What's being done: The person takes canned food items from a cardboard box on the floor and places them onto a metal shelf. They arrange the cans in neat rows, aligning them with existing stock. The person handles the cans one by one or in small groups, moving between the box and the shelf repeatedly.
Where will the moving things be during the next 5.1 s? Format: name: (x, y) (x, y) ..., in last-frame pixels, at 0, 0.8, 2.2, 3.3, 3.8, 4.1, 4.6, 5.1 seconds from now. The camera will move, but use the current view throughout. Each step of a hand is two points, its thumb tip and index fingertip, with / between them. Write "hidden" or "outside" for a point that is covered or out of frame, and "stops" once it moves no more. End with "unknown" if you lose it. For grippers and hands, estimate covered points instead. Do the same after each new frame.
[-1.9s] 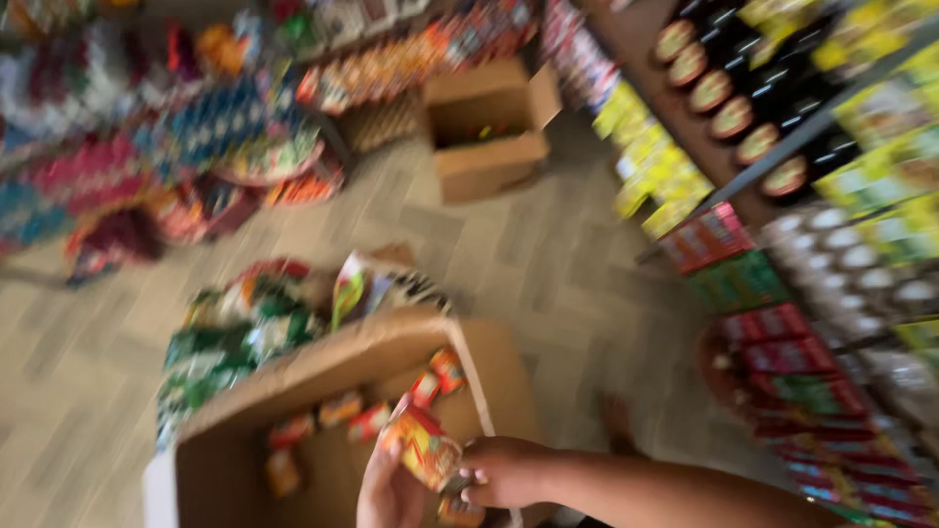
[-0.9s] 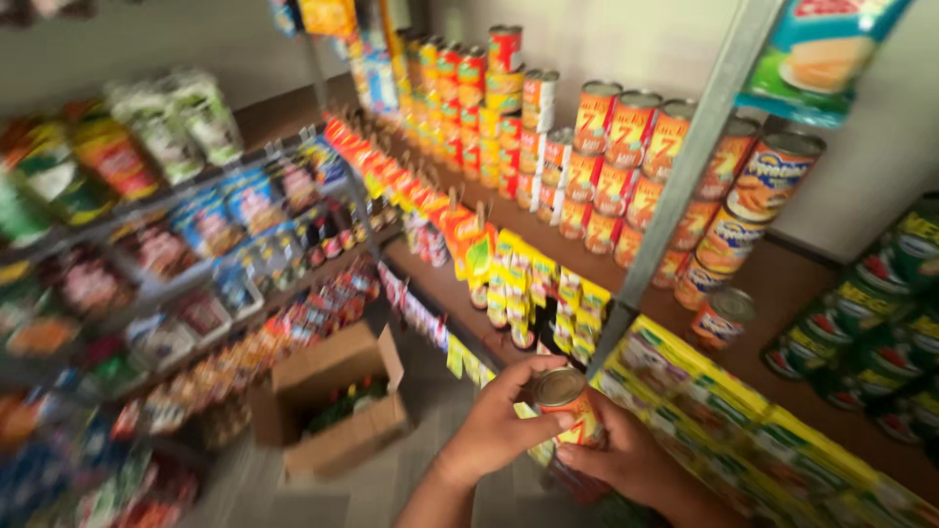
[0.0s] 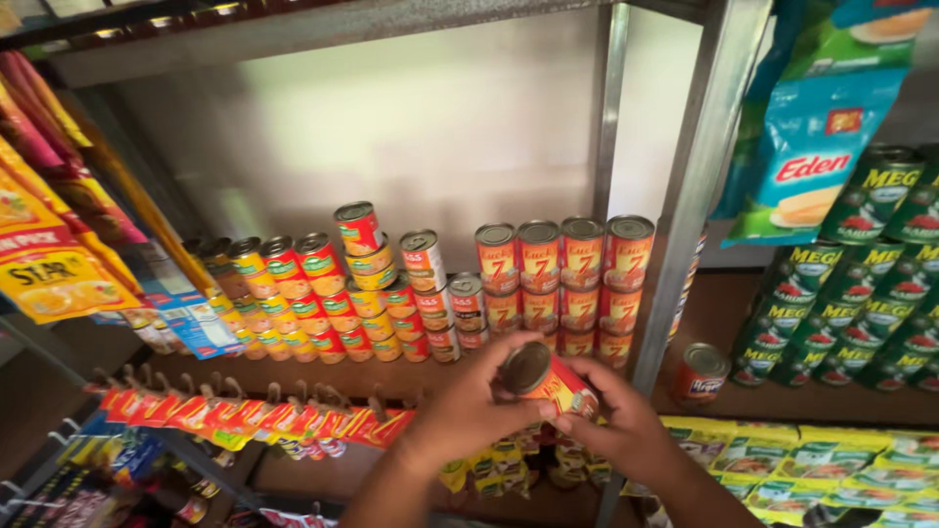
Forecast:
red Lucky 7 can: (549, 384) (625, 201) hidden hidden hidden hidden hidden hidden
red Lucky 7 can: (497, 258) (497, 258) (544, 306) (544, 316) (537, 330) (549, 350) (579, 375) (570, 362)
red Lucky 7 can: (503, 309) (503, 309) (555, 352) (555, 359) (552, 372) (564, 395) hidden hidden
left hand: (548, 407)/(541, 341) (641, 196)/(638, 157) (645, 316)/(648, 303) (648, 323)/(648, 312) (647, 324)/(647, 314) (649, 326)/(648, 316) (646, 326)/(644, 317) (646, 317)/(642, 310)
right hand: (559, 419)/(554, 367) (668, 435)/(675, 384) (551, 368)/(594, 336) (558, 358)/(601, 348) (556, 378)/(598, 359) (568, 407)/(612, 377) (601, 435)/(641, 404) (590, 427)/(632, 384)

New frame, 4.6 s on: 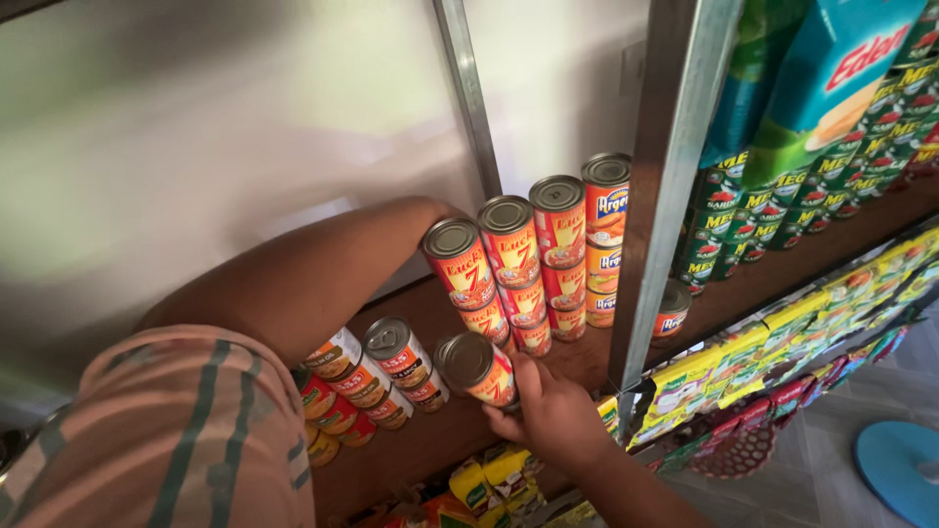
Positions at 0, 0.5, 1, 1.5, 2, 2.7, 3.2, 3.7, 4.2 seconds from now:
red Lucky 7 can: (478, 370) (476, 362) (479, 365) (485, 362) (442, 377) (398, 397) stops
red Lucky 7 can: (461, 263) (461, 263) (461, 263) (461, 263) (461, 263) (461, 263) (468, 270) (480, 269) (474, 278)
left hand: (470, 274)/(463, 266) (467, 265)/(459, 260) (469, 266)/(461, 262) (472, 257)/(462, 255) (475, 251)/(467, 251) (478, 248)/(465, 250) (472, 266)/(462, 264) (496, 271)/(487, 265) (500, 268)/(492, 260)
right hand: (490, 409)/(514, 356) (478, 410)/(499, 340) (481, 411)/(497, 351) (480, 407)/(502, 353) (438, 415)/(457, 353) (442, 381)/(473, 343) (456, 324)/(507, 294) (452, 311)/(508, 282) (452, 306)/(504, 263)

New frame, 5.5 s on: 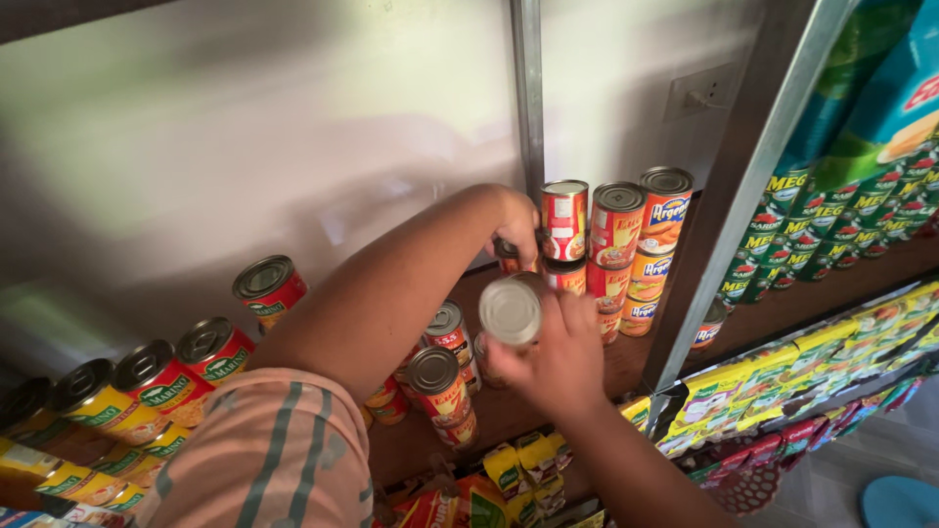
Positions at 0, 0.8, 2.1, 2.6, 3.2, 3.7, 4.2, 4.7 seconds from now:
red Lucky 7 can: (514, 312) (484, 378) stops
red Lucky 7 can: (565, 220) (565, 220) (536, 233) (542, 233) (547, 235) (540, 218) (563, 315) (582, 340)
left hand: (528, 271)/(528, 255) (526, 272)/(530, 247) (509, 271)/(505, 253) (521, 270)/(535, 251) (514, 252)/(524, 245) (532, 279)/(543, 261) (500, 252)/(508, 180) (511, 337)/(500, 281)
right hand: (490, 338)/(534, 300) (571, 297)/(582, 272) (527, 224)/(546, 181) (522, 236)/(546, 183) (523, 238)/(547, 189) (522, 230)/(539, 181) (546, 338)/(561, 293) (566, 360)/(571, 319)

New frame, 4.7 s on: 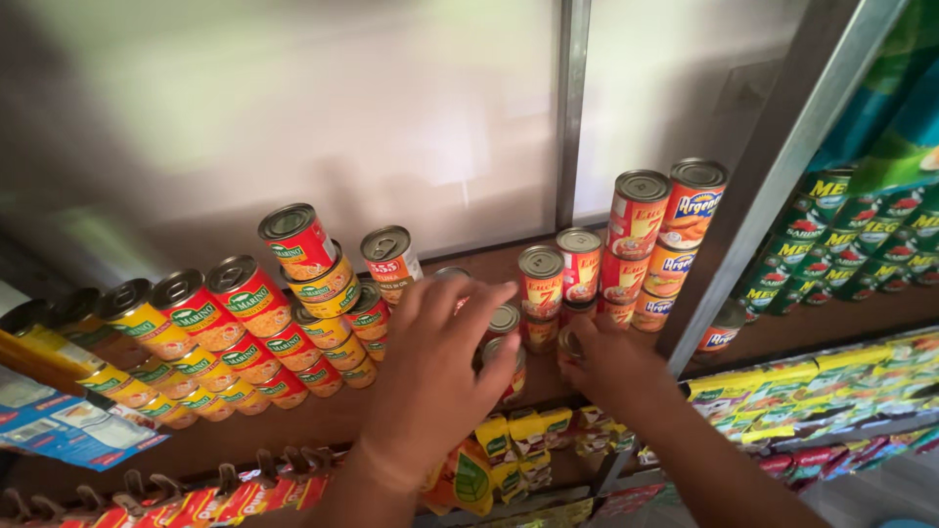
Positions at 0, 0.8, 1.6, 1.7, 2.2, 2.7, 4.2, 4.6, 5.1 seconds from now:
red Lucky 7 can: (419, 369) (419, 369) hidden hidden hidden hidden (400, 334) (395, 337) (397, 344)
red Lucky 7 can: (577, 349) (524, 350) stops
red Lucky 7 can: (541, 280) (514, 269) hidden hidden hidden (442, 298) (427, 272) (422, 287) (422, 287)
red Lucky 7 can: (580, 263) (557, 252) (514, 276) (514, 275) (526, 263) (526, 263) (526, 263) (496, 262) (458, 260)
left hand: (512, 340)/(506, 288) (524, 273)/(506, 240) (485, 249)/(482, 234) (489, 248)/(489, 239) (493, 236)/(499, 229) (460, 234)/(475, 222) (393, 370)/(352, 333) (394, 366)/(353, 329) (409, 366)/(379, 333)
right hand: (561, 367)/(568, 328) (570, 244)/(547, 230) (513, 282)/(504, 272) (516, 278)/(505, 268) (522, 347)/(506, 326) (500, 306)/(488, 285) (447, 294)/(435, 273) (500, 262)/(514, 252) (448, 243)/(463, 224)

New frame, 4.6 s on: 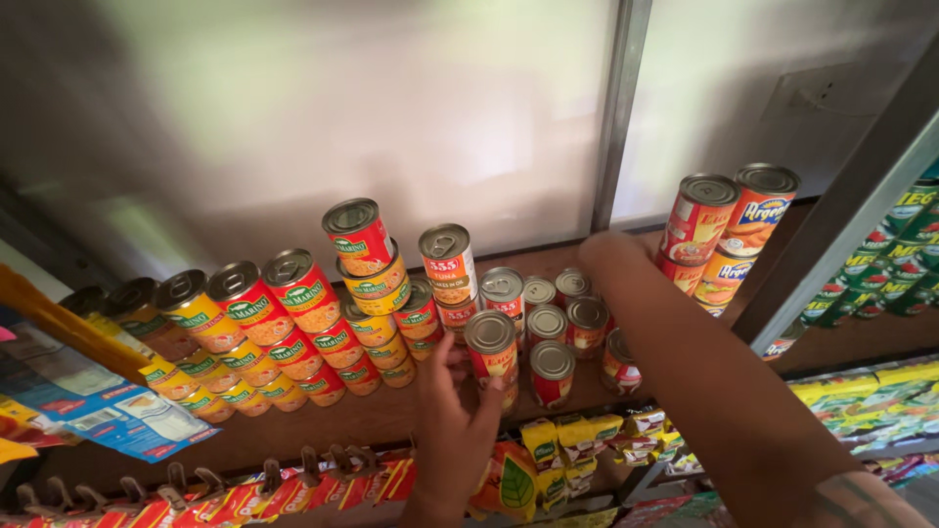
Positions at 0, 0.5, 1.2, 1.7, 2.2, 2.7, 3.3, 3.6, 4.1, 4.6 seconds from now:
red Lucky 7 can: (493, 348) (496, 355) (486, 350) (486, 350) (486, 358) (575, 207) (552, 255) (542, 251) (548, 251) (592, 260)
red Lucky 7 can: (605, 275) (563, 270) (545, 306) (545, 300) (565, 306) (565, 306) (565, 306) (565, 306) (565, 306) (550, 266)
left hand: (496, 380)/(451, 335) (514, 381)/(480, 342) (508, 384)/(470, 349) (507, 389)/(474, 350) (504, 391)/(468, 354) (554, 326)/(499, 272) (522, 395)/(497, 363) (520, 396)/(493, 364) (540, 348)/(505, 325) (567, 278)/(549, 245)
right hand: (582, 272)/(596, 262) (549, 250)/(565, 231) (541, 329)/(542, 266) (534, 336)/(546, 281) (538, 342)/(562, 264) (562, 222)/(571, 166) (529, 261)/(539, 248) (521, 269)/(534, 258) (526, 255)/(540, 245) (590, 254)/(589, 243)

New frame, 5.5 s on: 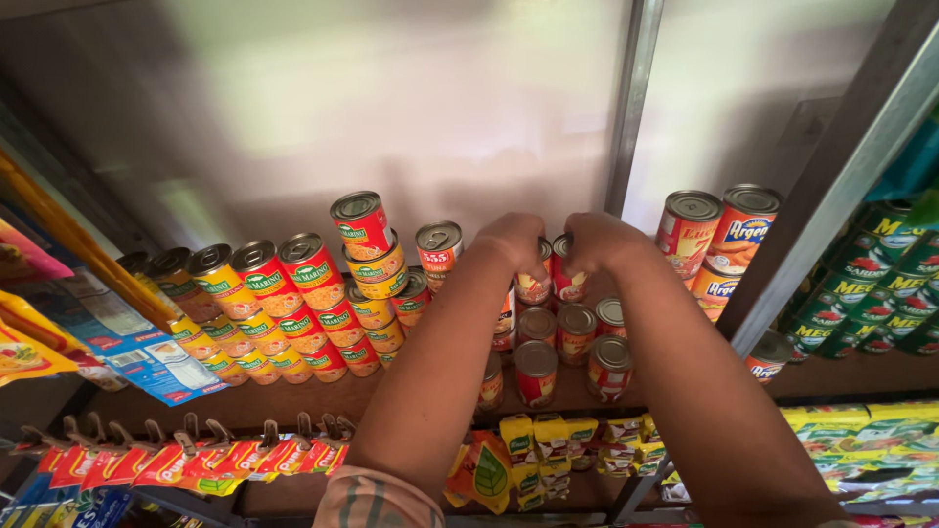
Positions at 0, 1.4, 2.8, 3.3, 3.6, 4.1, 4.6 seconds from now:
red Lucky 7 can: (569, 267) (548, 257) stops
red Lucky 7 can: (490, 381) (481, 375) (484, 377) (485, 376) (483, 375) (484, 376) (471, 375)
red Lucky 7 can: (609, 368) (600, 361) (528, 302) (530, 299) (528, 298) (533, 300) (533, 306)
red Lucky 7 can: (534, 273) (516, 261) stops
left hand: (543, 283)/(538, 238) (496, 386)/(465, 347) (501, 394)/(470, 363) (501, 394)/(469, 363) (499, 392)/(467, 360) (502, 395)/(469, 360) (493, 384)/(450, 352)
right hand: (571, 271)/(575, 246) (588, 375)/(617, 344) (537, 310)/(538, 280) (541, 310)/(547, 282) (535, 315)/(547, 279) (532, 317)/(544, 277) (550, 368)/(564, 321)

